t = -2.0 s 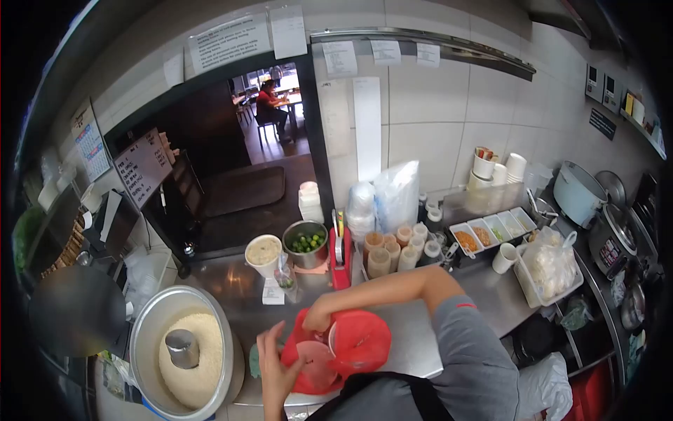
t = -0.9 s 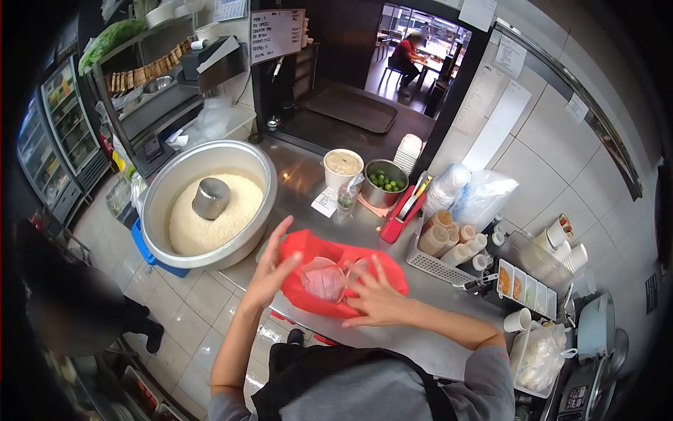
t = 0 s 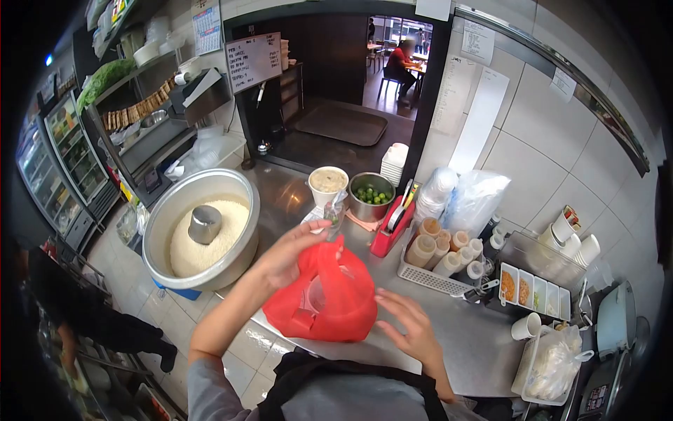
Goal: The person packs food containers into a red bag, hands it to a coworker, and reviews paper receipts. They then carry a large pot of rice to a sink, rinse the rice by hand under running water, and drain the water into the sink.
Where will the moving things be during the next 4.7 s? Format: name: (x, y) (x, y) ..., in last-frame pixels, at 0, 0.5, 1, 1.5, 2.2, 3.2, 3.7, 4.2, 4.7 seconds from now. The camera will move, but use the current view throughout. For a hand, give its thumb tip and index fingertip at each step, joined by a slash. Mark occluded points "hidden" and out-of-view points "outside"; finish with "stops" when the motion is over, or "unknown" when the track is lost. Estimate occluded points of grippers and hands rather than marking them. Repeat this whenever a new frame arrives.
red plastic bag with food containers: (324, 295) (303, 119) (314, 135) stops
small white order ticket: (563, 84) (563, 84) (563, 84) (563, 84) (563, 84) (563, 84) (554, 80) (501, 50) (499, 48)
white printed receipt: (181, 78) (181, 78) (181, 78) (175, 77) (239, 104) (456, 91) (458, 114) (467, 98) (518, 64)
left hand: (324, 235)/(331, 226) (309, 54)/(308, 52) (307, 109)/(305, 99) (194, 77)/(185, 74) (238, 107)/(245, 101) (437, 97)/(444, 87) (439, 126)/(454, 118) (445, 111)/(461, 97) (456, 93)/(467, 57)
right hand: (381, 323)/(382, 299) (403, 298)/(408, 282) (380, 297)/(387, 281) (336, 264)/(339, 246) (263, 207)/(262, 178) (510, 103)/(514, 92) (556, 88)/(561, 83) (511, 59)/(508, 49) (521, 70)/(520, 61)

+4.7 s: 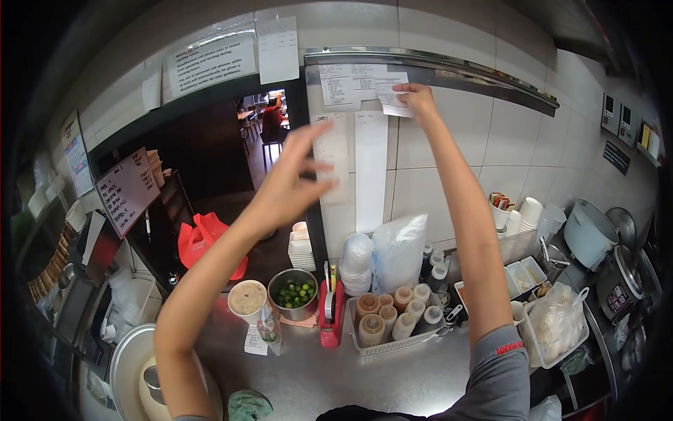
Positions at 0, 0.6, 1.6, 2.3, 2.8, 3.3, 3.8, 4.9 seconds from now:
white printed receipt: (393, 93) (376, 80) hidden hidden hidden hidden hidden hidden
short white receipt: hidden hidden (106, 322) (115, 323) (136, 332) (218, 283) (278, 248) (264, 245)
bunch of white order slips: hidden hidden hidden (114, 333) (112, 336) (106, 330) (94, 327) (102, 359)
left hand: (332, 186)/(330, 129) (148, 370)/(150, 361) (95, 316)/(97, 317) (108, 330)/(105, 321) (107, 335)/(108, 331) (115, 333)/(114, 332) (90, 326)/(90, 330) (99, 351)/(101, 350)
right hand: (397, 95)/(393, 85) (371, 80)/(372, 68) (104, 317)/(105, 306) (112, 316)/(113, 305) (133, 320)/(130, 319) (229, 237)/(232, 234) (287, 250)/(289, 247) (75, 245)/(72, 242)

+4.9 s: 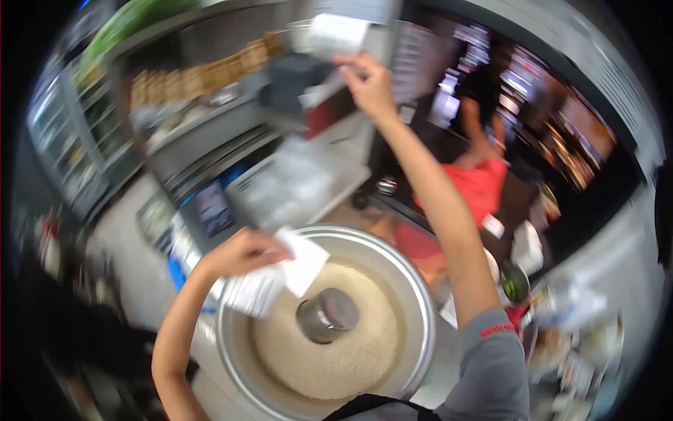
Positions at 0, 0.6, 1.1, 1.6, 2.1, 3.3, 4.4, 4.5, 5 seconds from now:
curled white receipt: (339, 35) (507, 242) (568, 275) hidden hidden hidden hidden hidden hidden
bunch of white order slips: (279, 274) (383, 292) (485, 348) outside outside (88, 384) (76, 237) (73, 230) (45, 247)
left hand: (281, 258)/(288, 257) (378, 302)/(377, 297) (482, 341)/(492, 344) outside outside (94, 388)/(97, 389) (79, 241)/(80, 243) (75, 230)/(74, 232) (44, 246)/(48, 249)
right hand: (345, 69)/(340, 60) (517, 239)/(516, 237) (525, 296)/(514, 291) outside outside (81, 381)/(82, 381) (77, 227)/(74, 228) (76, 225)/(75, 226) (31, 229)/(30, 231)

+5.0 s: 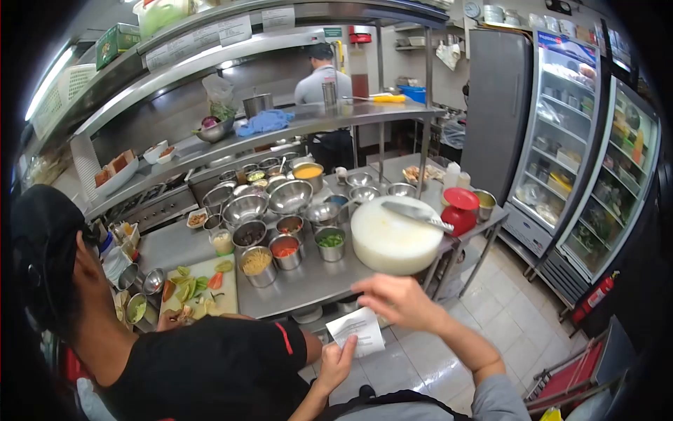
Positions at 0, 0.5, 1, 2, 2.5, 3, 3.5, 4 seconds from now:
bunch of white order slips: (356, 333) (346, 317) (337, 294) (332, 301) (327, 302) (332, 300) (332, 297) (327, 294)
printed kitchen order ticket: (279, 18) (279, 18) (341, 15) (333, 14) stops
printed kitchen order ticket: (234, 29) (234, 29) (234, 29) (234, 29) (234, 29) (237, 33) (269, 20) (269, 20)
printed kitchen order ticket: (207, 38) (207, 38) (207, 38) (207, 38) (207, 38) (207, 38) (207, 38) (224, 32)
left hand: (355, 337)/(357, 344) (341, 327)/(341, 327) (336, 300)/(336, 301) (330, 304)/(331, 308) (328, 307)/(329, 312) (337, 311)/(334, 317) (336, 304)/(334, 310) (333, 302)/(329, 313)
right hand: (365, 299)/(359, 287) (288, 32)/(294, 35) (348, 19)/(344, 23) (341, 20)/(340, 27) (299, 11)/(300, 6) (243, 36)/(239, 34) (234, 35)/(233, 26) (229, 44)/(225, 40)

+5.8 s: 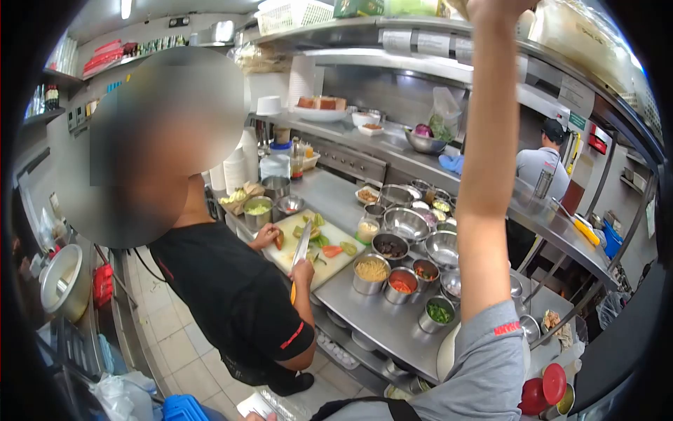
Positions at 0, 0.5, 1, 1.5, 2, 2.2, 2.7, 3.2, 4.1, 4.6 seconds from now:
bunch of white order slips: (256, 406) (160, 384) (108, 358) (97, 258) (98, 228) (116, 216) (147, 196) (149, 144) (187, 105) (191, 88)

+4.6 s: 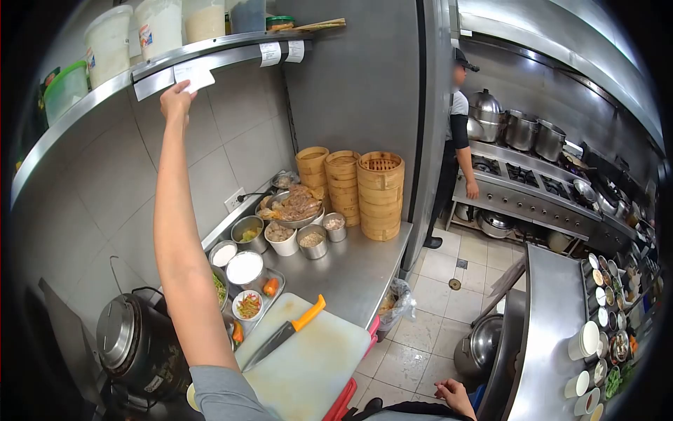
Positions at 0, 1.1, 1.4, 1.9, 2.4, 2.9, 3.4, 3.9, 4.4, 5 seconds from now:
right hand: (440, 387)/(436, 386) outside outside outside unknown

